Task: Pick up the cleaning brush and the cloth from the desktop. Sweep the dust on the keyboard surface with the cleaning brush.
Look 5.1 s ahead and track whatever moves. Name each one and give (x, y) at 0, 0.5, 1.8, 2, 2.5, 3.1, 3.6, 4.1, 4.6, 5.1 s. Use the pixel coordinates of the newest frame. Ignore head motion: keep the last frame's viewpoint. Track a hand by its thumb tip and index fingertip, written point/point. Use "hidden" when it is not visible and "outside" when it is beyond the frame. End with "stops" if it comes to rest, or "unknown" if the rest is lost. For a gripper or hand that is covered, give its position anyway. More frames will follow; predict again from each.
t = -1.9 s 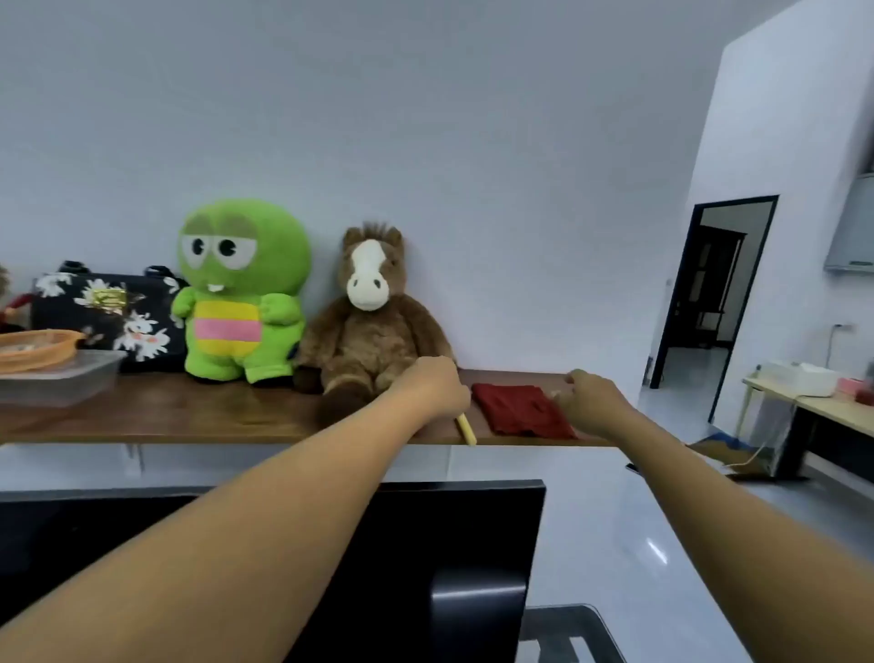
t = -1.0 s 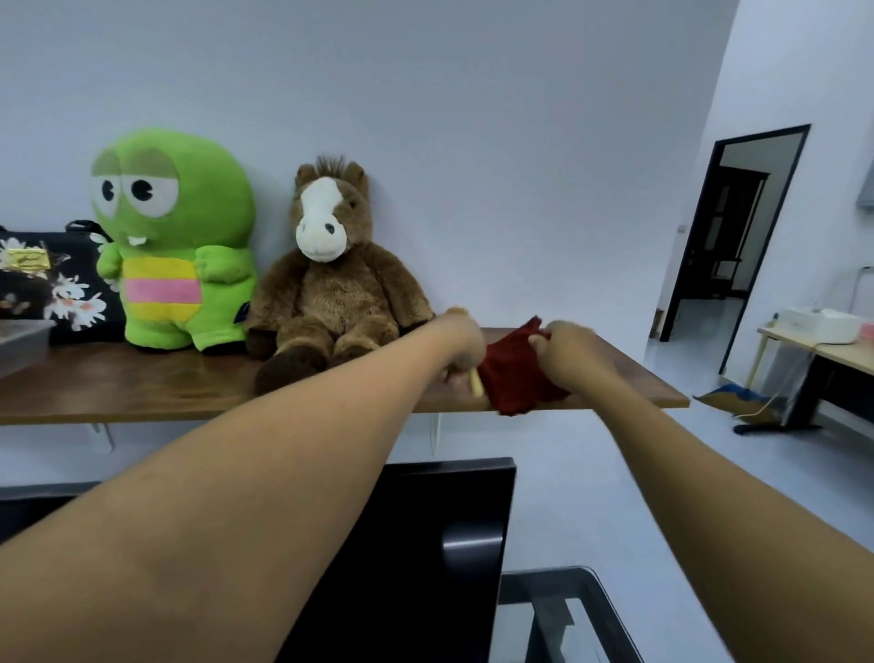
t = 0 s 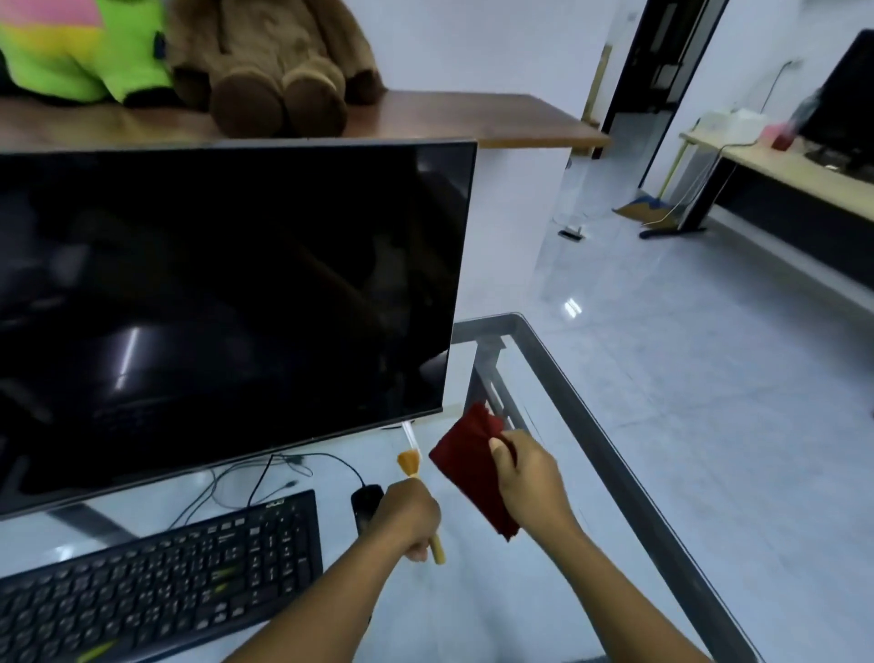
small brush with yellow handle and orange bristles: (423, 509) (431, 527) (25, 553) (8, 597) (1, 634) (39, 593) (9, 579) outside (20, 589) outside
dark red cloth: (477, 468) (484, 507) (493, 506) stops
left hand: (422, 508)/(425, 527) (431, 524)/(432, 534) outside outside outside outside outside outside outside outside
right hand: (497, 436)/(495, 448) (504, 491)/(515, 485) (33, 548)/(49, 535) (15, 561)/(23, 553) (13, 623)/(1, 628) (42, 587)/(32, 596) (9, 572)/(5, 582) outside (31, 587)/(4, 599) outside

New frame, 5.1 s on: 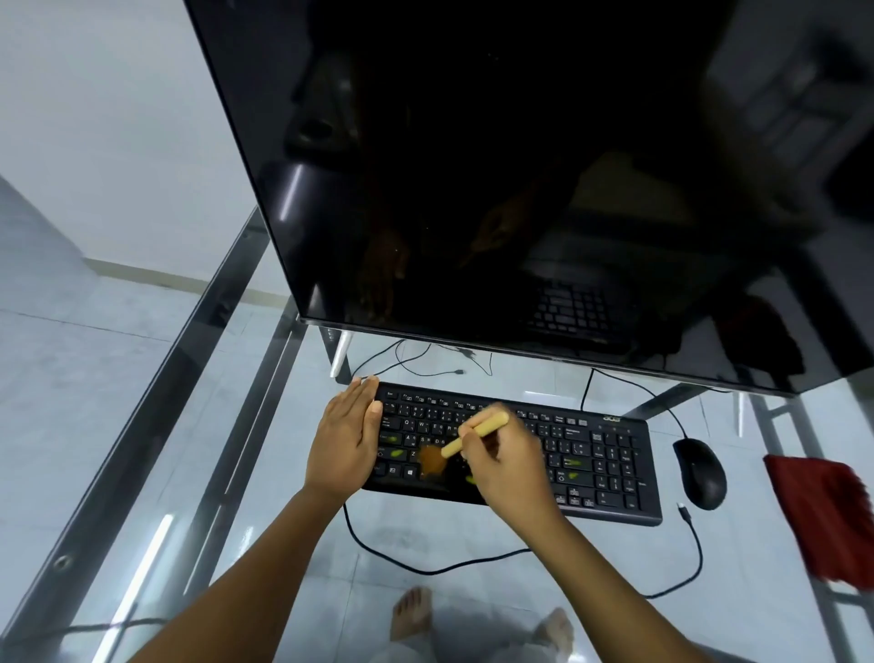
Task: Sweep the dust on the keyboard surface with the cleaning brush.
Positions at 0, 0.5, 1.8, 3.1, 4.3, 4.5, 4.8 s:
small brush with yellow handle and orange bristles: (464, 440) (496, 375) (563, 481) (690, 431) (690, 440) (690, 427) (669, 442)
left hand: (377, 402)/(375, 376) (387, 410)/(374, 374) (473, 434)/(454, 402) (588, 497)/(554, 412) (587, 509)/(552, 405) stops
right hand: (461, 429)/(459, 438) (494, 374)/(490, 379) (575, 466)/(569, 470) (686, 423)/(687, 431) (698, 432)/(686, 437) (693, 429)/(690, 427) (683, 444)/(679, 444)

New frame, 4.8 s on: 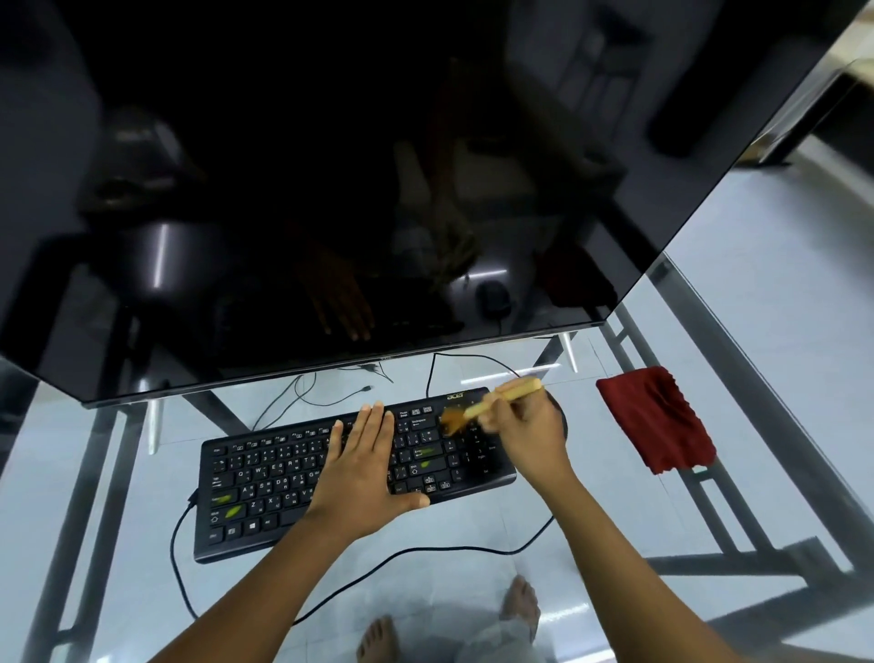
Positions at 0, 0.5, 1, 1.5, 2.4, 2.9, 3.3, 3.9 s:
small brush with yellow handle and orange bristles: (489, 403) (510, 451) (491, 407) (480, 419) (503, 408) (442, 503) (503, 424) (420, 409)
left hand: (435, 494)/(387, 404) (434, 488)/(391, 400) (434, 488)/(391, 401) (433, 489)/(390, 402) (414, 492)/(378, 406) (413, 491)/(377, 405) (413, 492)/(379, 406) (396, 483)/(359, 404)
right hand: (501, 401)/(497, 402) (523, 441)/(516, 442) (501, 399)/(497, 403) (492, 405)/(489, 411) (508, 410)/(499, 408) (449, 497)/(443, 503) (509, 414)/(503, 419) (429, 403)/(423, 409)

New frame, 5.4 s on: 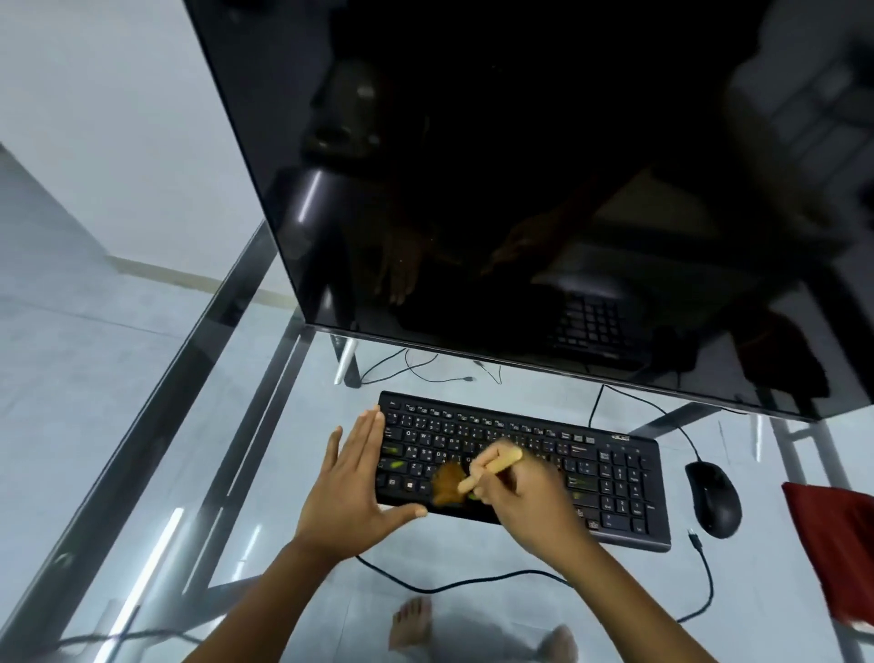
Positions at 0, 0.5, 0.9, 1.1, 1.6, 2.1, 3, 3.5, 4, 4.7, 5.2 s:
small brush with yellow handle and orange bristles: (477, 477) (440, 471) (473, 428) (472, 407) (433, 385) (436, 386) (450, 417) (448, 406) (500, 412) (536, 440) (546, 526)
left hand: (428, 506)/(382, 413) (426, 504)/(378, 412) (428, 504)/(378, 410) (426, 500)/(374, 407) (425, 496)/(368, 404) (426, 498)/(368, 403) (426, 503)/(374, 409) (425, 496)/(376, 406) (424, 495)/(378, 406) (502, 508)/(472, 404) (483, 467)/(473, 406)
right hand: (487, 464)/(480, 474) (441, 463)/(437, 470) (470, 417)/(465, 426) (468, 392)/(466, 402) (431, 375)/(423, 382) (437, 386)/(427, 393) (455, 400)/(450, 408) (453, 401)/(444, 402) (501, 409)/(494, 415) (544, 435)/(533, 438) (547, 521)/(539, 528)

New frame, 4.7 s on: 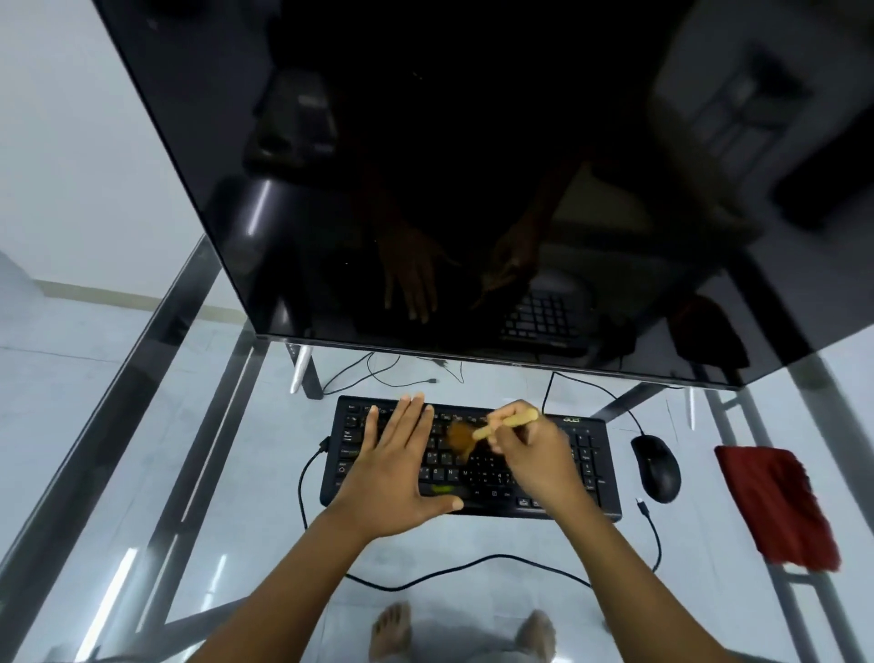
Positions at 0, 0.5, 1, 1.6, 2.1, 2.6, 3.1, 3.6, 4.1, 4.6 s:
small brush with yellow handle and orange bristles: (492, 428) (505, 508) (535, 452) (630, 423) (651, 444) (657, 472) (652, 443) (650, 431) (666, 479) (632, 435)
left hand: (464, 496)/(429, 400) (443, 459)/(431, 402) (482, 458)/(455, 403) (536, 454)/(514, 399) (533, 454)/(520, 407) (535, 449)/(520, 404) (553, 512)/(531, 408) stops
right hand: (498, 423)/(488, 426) (505, 503)/(498, 511) (539, 444)/(534, 449) (623, 419)/(617, 421) (643, 440)/(641, 442) (661, 470)/(654, 473) (651, 442)/(646, 445) (646, 431)/(641, 437) (664, 479)/(656, 478) (631, 435)/(625, 438)

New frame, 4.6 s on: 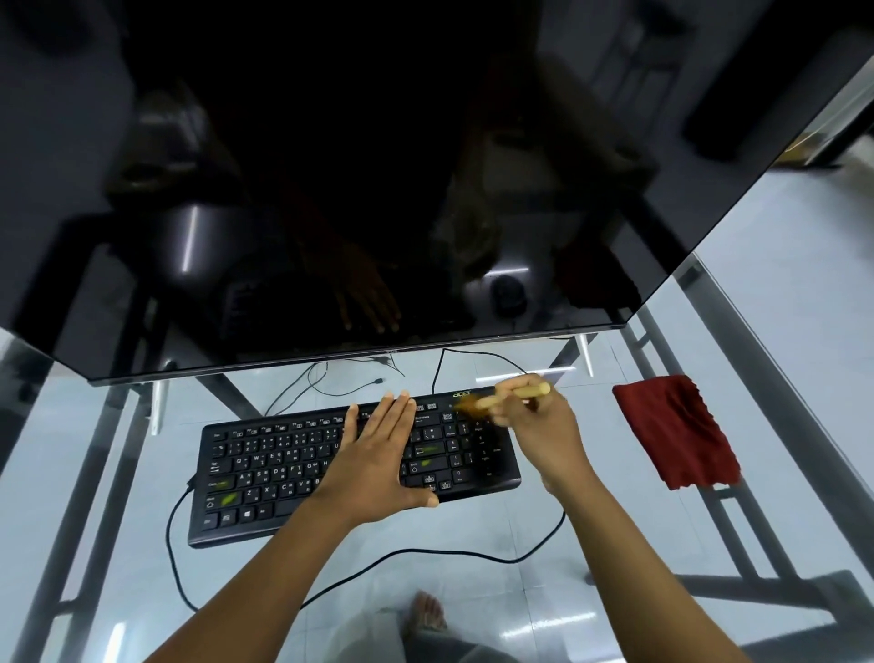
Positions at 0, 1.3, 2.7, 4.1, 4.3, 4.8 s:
small brush with yellow handle and orange bristles: (503, 398) (493, 475) (509, 384) (399, 400) (376, 506) (419, 420)
left hand: (442, 494)/(411, 394) (435, 506)/(409, 395) (438, 492)/(404, 394) (359, 503)/(302, 423) stops
right hand: (502, 398)/(496, 402) (488, 485)/(473, 479) (511, 376)/(505, 382) (394, 402)/(385, 403) (369, 507)/(361, 510) (423, 421)/(413, 423)

